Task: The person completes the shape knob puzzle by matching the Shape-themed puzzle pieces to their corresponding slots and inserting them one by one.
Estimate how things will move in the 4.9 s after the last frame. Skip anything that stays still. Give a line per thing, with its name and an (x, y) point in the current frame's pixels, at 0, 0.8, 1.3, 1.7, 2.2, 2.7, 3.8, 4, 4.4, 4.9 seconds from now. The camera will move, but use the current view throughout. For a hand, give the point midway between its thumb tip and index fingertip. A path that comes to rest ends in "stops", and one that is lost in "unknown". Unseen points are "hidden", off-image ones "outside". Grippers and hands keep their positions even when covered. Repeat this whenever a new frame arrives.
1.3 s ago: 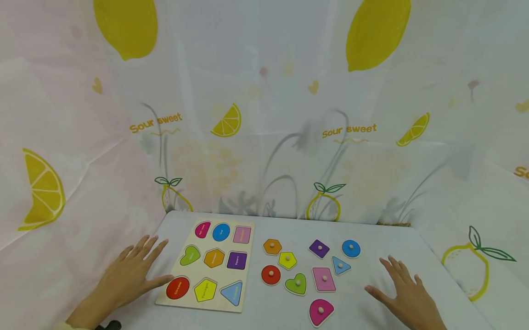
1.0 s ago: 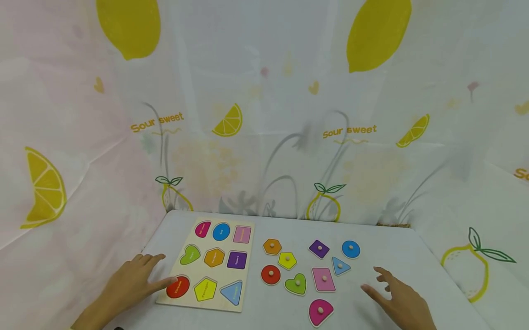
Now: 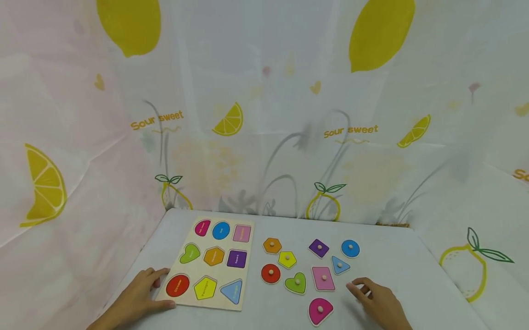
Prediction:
pink square puzzle piece: (323, 279) (323, 279) (323, 279) (322, 279) (322, 279) (322, 277) (304, 264) (300, 263) (289, 257) (276, 251)
right hand: (345, 287) (333, 283) (326, 282) (321, 281) (320, 280) (318, 279) (301, 266) (296, 264) (285, 259) (273, 253)

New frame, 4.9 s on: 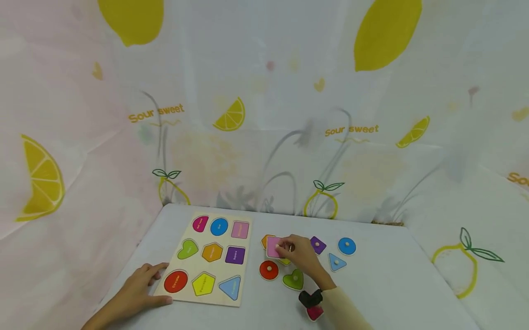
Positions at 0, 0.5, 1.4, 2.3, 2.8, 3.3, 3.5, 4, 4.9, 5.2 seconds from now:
pink square puzzle piece: (275, 247) (264, 243) (246, 233) (243, 230) stops
right hand: (272, 249) (260, 246) (243, 235) (240, 232) (236, 231) (236, 229) (239, 228) (266, 229) (318, 235) (332, 239)

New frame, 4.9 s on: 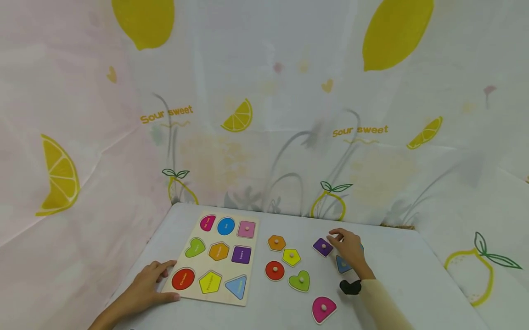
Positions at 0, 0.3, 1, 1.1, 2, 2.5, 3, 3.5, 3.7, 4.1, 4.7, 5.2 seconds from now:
blue oval puzzle piece: (353, 247) (353, 247) (354, 248) (354, 248) (354, 248) (348, 246) (339, 245) (327, 242) (320, 240) (310, 238) (289, 233) (266, 232)
right hand: (325, 236) (339, 241) (354, 251) (354, 251) (352, 248) (347, 247) (337, 245) (324, 241) (317, 240) (307, 238) (285, 233) (262, 231)

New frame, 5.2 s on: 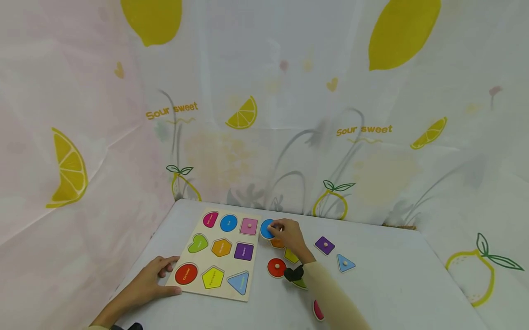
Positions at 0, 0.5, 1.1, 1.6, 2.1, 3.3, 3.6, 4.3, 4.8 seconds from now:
blue oval puzzle piece: (269, 229) (247, 231) (229, 229) (228, 223) stops
right hand: (265, 229) (243, 231) (225, 230) (224, 223) (223, 221) (270, 239) (290, 258) (319, 303) (320, 305)

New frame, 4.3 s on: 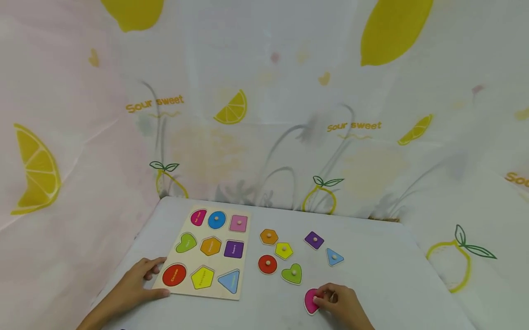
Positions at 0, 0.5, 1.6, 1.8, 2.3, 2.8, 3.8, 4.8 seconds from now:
magenta semicircle puzzle piece: (314, 300) (314, 299) (300, 276) (297, 275) (287, 269) (274, 260) (254, 245) (230, 235)
right hand: (311, 299) (311, 300) (296, 278) (293, 276) (283, 271) (270, 260) (248, 247) (224, 236)

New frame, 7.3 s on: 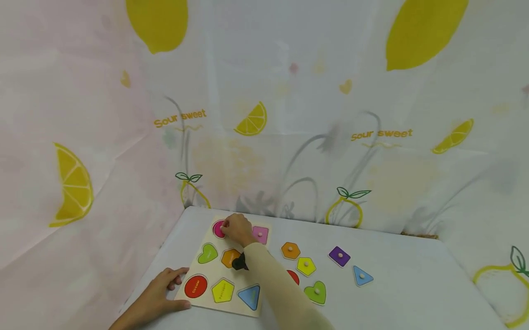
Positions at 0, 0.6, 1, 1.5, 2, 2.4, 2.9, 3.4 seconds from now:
right hand: (218, 229) (215, 227) (214, 227) (232, 225) (269, 238) (303, 252) (327, 255) (335, 259)

